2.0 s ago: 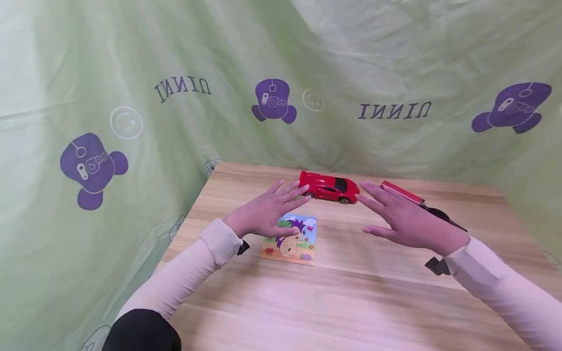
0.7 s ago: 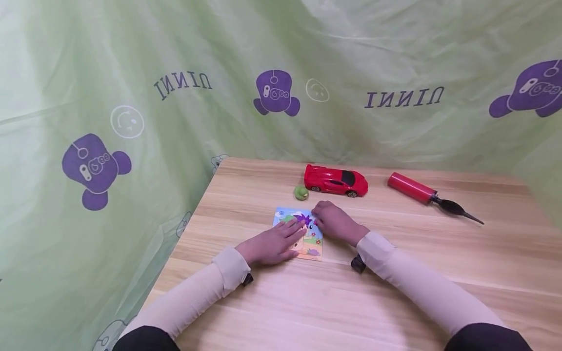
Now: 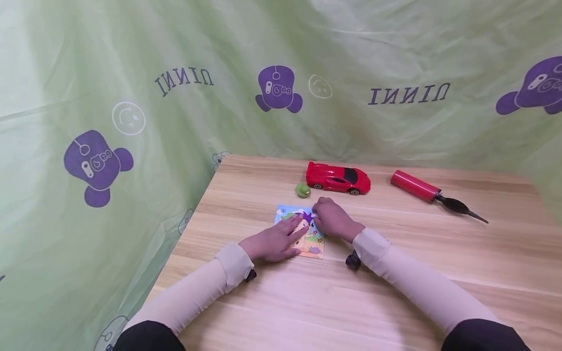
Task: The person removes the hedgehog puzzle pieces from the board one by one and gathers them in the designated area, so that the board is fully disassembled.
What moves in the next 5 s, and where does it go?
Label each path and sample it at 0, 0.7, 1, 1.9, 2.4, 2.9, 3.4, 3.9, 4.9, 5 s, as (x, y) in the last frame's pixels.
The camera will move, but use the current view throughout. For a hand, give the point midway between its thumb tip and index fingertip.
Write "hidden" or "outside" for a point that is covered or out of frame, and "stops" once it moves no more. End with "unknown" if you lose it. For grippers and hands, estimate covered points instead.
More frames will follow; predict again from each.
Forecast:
puzzle piece with pink butterfly: (313, 219) (313, 217) (314, 216) (386, 226) (402, 224) stops
right hand: (315, 215) (313, 216) (314, 214) (385, 219) (400, 219) (390, 207) (314, 213) (303, 218) stops

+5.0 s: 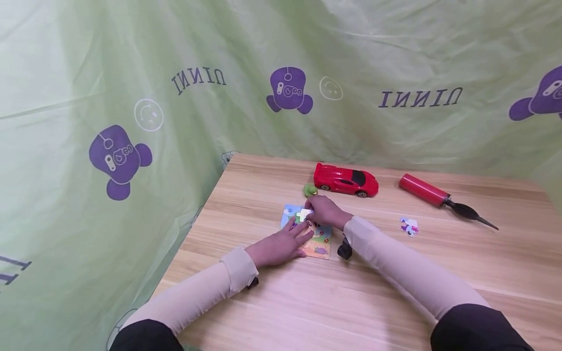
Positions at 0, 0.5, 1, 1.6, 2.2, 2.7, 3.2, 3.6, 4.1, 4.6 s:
puzzle piece with purple spikes and green leaves: (304, 215) (309, 213) (373, 212) (390, 219) stops
puzzle piece with blue sky corner: (291, 213) (291, 213) (291, 213) (291, 213) (291, 213) (291, 213) (290, 213) (290, 212) (290, 212) (342, 210)
right hand: (307, 214) (312, 209) (373, 207) (393, 215) (391, 209) (325, 211) (293, 212) (293, 213) (288, 208) (338, 204)

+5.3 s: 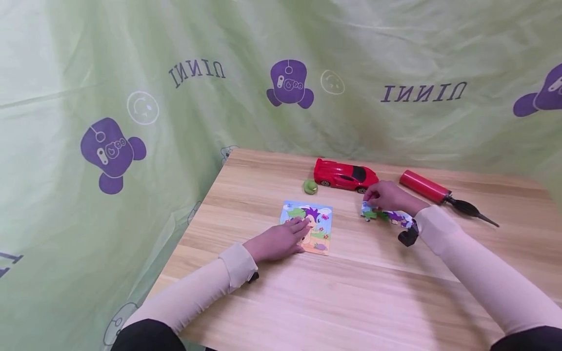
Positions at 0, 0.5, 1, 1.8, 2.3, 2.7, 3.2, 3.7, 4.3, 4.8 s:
puzzle piece with hedgehog nose: (321, 229) (321, 229) (321, 229) (319, 228) (319, 227) (318, 225) (335, 205) (382, 224) (409, 237) (410, 238)
right hand: (368, 204) (362, 204) (324, 224) (319, 224) (318, 223) (317, 226) (335, 202) (384, 220) (410, 235) (406, 218)

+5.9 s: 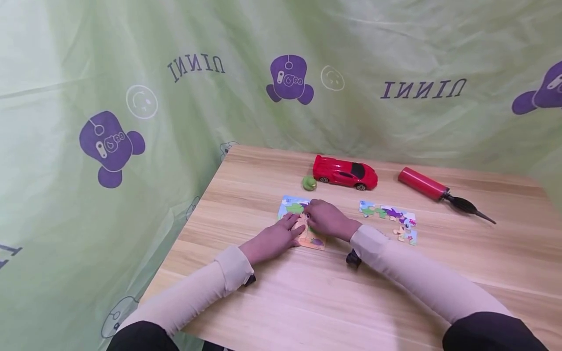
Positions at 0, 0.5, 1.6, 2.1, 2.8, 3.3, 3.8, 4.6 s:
hedgehog puzzle board: (302, 222) (302, 222) (304, 222) (314, 224) stops
peach puzzle piece with hedgehog body: (304, 220) (304, 219) (367, 219) (384, 229) (385, 229) stops
left hand: (302, 237) (303, 238) (306, 237) (316, 239) (316, 239) (316, 239) (312, 237) (311, 240)
right hand: (306, 217) (306, 216) (368, 208) (386, 218) (390, 216) (364, 214) (306, 213) (304, 219)

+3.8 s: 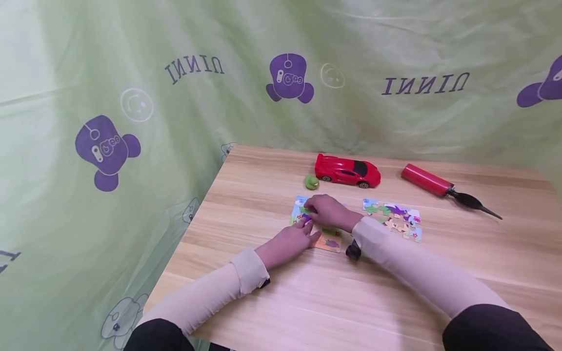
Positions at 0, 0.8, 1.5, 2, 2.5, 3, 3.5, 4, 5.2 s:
puzzle piece with purple spikes and flower: (303, 219) (306, 220) (306, 219) (338, 199) (367, 221) stops
orange puzzle piece with purple stone: (330, 242) (330, 242) (330, 242) (330, 242) (330, 242) (330, 242) (330, 242) (323, 236) (410, 254)
right hand: (308, 213) (306, 219) (306, 217) (341, 198) (371, 216) (368, 213) (324, 229) (322, 230) (410, 244)

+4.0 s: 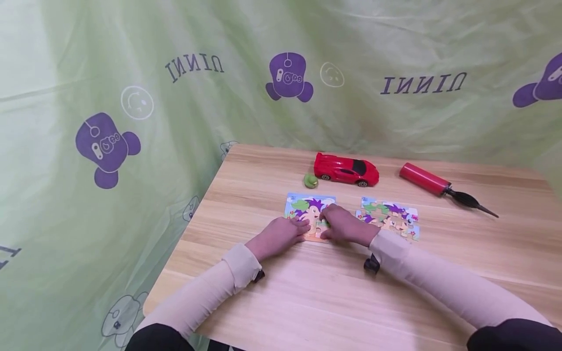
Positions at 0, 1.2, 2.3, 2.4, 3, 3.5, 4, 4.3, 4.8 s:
orange puzzle piece with purple stone: (323, 231) (409, 250) stops
puzzle piece with hedgehog belly: (311, 232) (311, 232) (311, 224) (310, 224) (310, 221) (376, 230) (384, 238) stops
left hand: (309, 234) (309, 233) (302, 225) stops
right hand: (321, 229) (408, 242) (315, 223) (315, 224) (314, 222) (380, 230) (393, 239) (396, 239) (327, 218)

